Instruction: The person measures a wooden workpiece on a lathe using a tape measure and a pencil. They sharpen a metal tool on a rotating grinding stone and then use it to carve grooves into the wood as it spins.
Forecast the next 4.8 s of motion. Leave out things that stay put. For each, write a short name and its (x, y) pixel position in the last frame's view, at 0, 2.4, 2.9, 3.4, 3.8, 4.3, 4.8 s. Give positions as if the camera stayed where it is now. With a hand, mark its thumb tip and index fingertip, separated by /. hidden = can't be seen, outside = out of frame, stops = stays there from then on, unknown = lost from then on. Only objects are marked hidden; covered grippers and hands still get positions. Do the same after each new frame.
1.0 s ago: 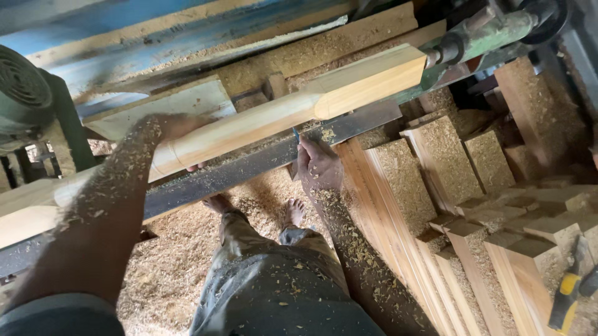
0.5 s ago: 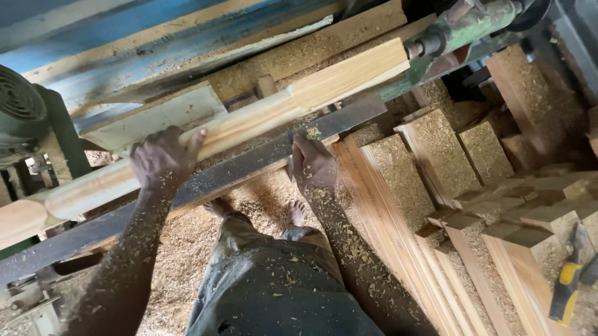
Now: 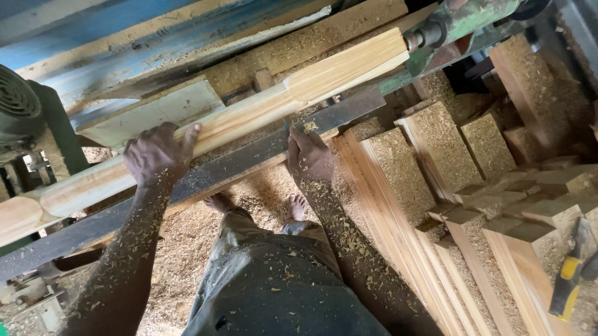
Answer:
partly turned wooden post: (210, 133) (300, 60) (239, 126) (217, 152) stops
metal turning chisel with dark handle: hidden outside outside (280, 205) (210, 236) (188, 255) (137, 265)
right hand: (294, 133)/(293, 128) outside (459, 217)/(464, 215) (297, 240)/(302, 222) (241, 253)/(248, 216) (193, 285)/(200, 246) (185, 282)/(187, 250)

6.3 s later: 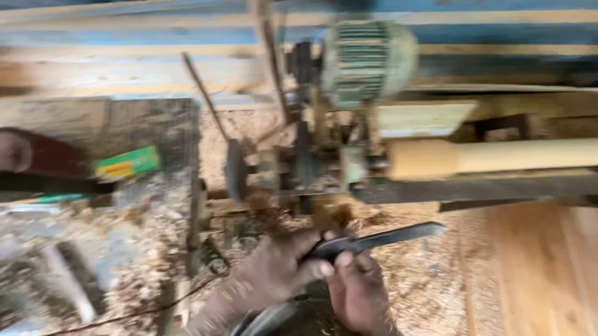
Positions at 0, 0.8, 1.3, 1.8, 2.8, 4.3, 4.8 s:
metal turning chisel with dark handle: (353, 245) (206, 267) (202, 258) stops
left hand: (327, 255)/(327, 221) (185, 292)/(192, 264) (185, 276)/(192, 250) stops
right hand: (349, 256)/(335, 242) (226, 247)/(225, 248) (222, 236)/(222, 239) stops

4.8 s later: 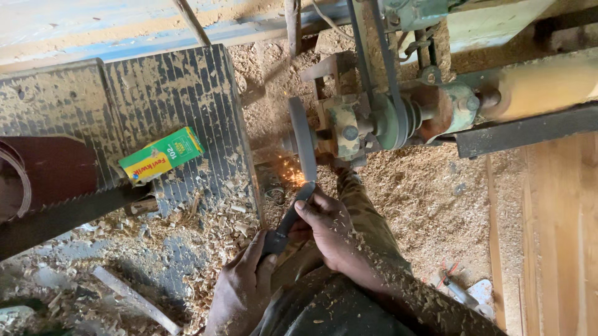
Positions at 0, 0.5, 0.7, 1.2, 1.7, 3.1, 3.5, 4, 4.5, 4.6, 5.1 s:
metal turning chisel with dark handle: (280, 234) (276, 237) (276, 237) (276, 229) (275, 230) (276, 232) (282, 230) (293, 282) outside outside (312, 318)
left hand: (271, 256)/(263, 226) (261, 268)/(257, 232) (260, 265)/(255, 230) (266, 261)/(258, 220) (265, 261)/(259, 224) (267, 262)/(260, 226) (271, 264)/(263, 228) (280, 287)/(267, 266) (299, 314)/(297, 314) (312, 313)/(307, 319) (289, 310)/(280, 285)
right hand: (299, 202)/(297, 204) (302, 218)/(292, 207) (302, 215)/(291, 206) (296, 203)/(289, 199) (295, 203)/(287, 202) (296, 205)/(290, 203) (302, 204)/(296, 200) (340, 282)/(322, 254) outside outside outside/(344, 298)

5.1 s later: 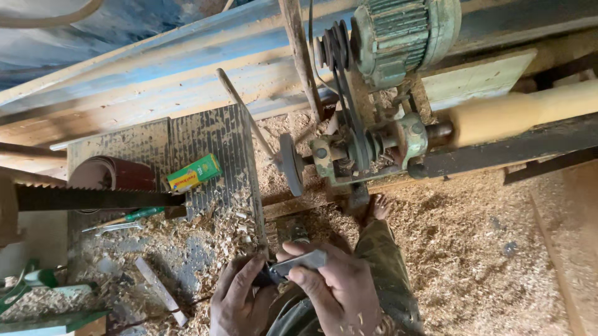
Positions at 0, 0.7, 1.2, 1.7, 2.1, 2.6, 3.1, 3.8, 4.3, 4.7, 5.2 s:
metal turning chisel with dark handle: (277, 271) (285, 250) (284, 247) (284, 248) (284, 247) (281, 249) (267, 256) (356, 267) (488, 228) (440, 220) (448, 178)
left hand: (273, 282)/(261, 253) (275, 273)/(270, 245) (278, 270)/(271, 243) (278, 271)/(271, 244) (278, 269)/(272, 242) (273, 274)/(267, 248) (263, 265)/(249, 242) (352, 269)/(361, 252) (482, 211)/(474, 198) (466, 189)/(463, 169) (457, 189)/(455, 174)
right hand: (296, 268)/(290, 248) (302, 228)/(298, 228) (300, 226)/(296, 229) (299, 227)/(296, 230) (300, 226)/(297, 229) (295, 229)/(293, 231) (284, 252)/(285, 238) (423, 316)/(407, 283) (477, 240)/(462, 243) (431, 222)/(419, 217) (419, 227)/(411, 216)

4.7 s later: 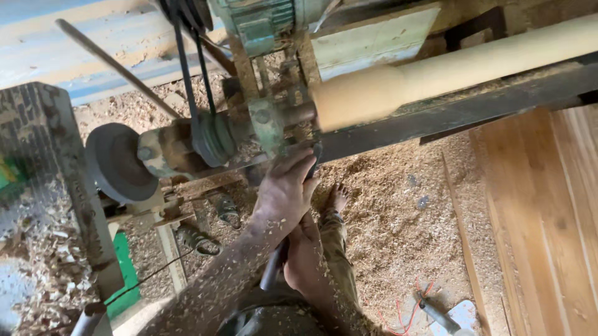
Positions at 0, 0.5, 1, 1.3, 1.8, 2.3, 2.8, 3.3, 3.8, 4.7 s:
metal turning chisel with dark handle: (295, 213) (313, 163) (319, 154) (320, 154) (321, 152) (322, 151) (322, 149) stops
right hand: (291, 214)/(282, 208) (286, 217)/(283, 205) (275, 222)/(277, 209) (270, 231)/(274, 211) (273, 219)/(275, 207) (289, 208)/(280, 205) (270, 223)/(275, 207) (285, 207)/(280, 198) (282, 206)/(280, 196) (270, 216)/(278, 201)

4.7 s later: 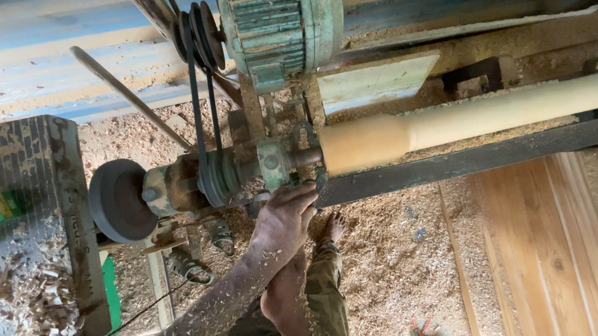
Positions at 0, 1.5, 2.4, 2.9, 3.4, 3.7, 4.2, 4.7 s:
left hand: (315, 211)/(316, 195) (314, 210)/(314, 194) (310, 215)/(312, 198) (311, 214)/(313, 196) (308, 212)/(312, 195) (308, 212)/(313, 193) (308, 208)/(307, 194) (301, 215)/(305, 202)
right hand: (265, 255)/(274, 239) (272, 250)/(278, 236) (278, 245)/(279, 239) (269, 246)/(278, 237) (282, 248)/(277, 238) (281, 245)/(278, 235) (280, 244)/(280, 231) (265, 243)/(269, 228)

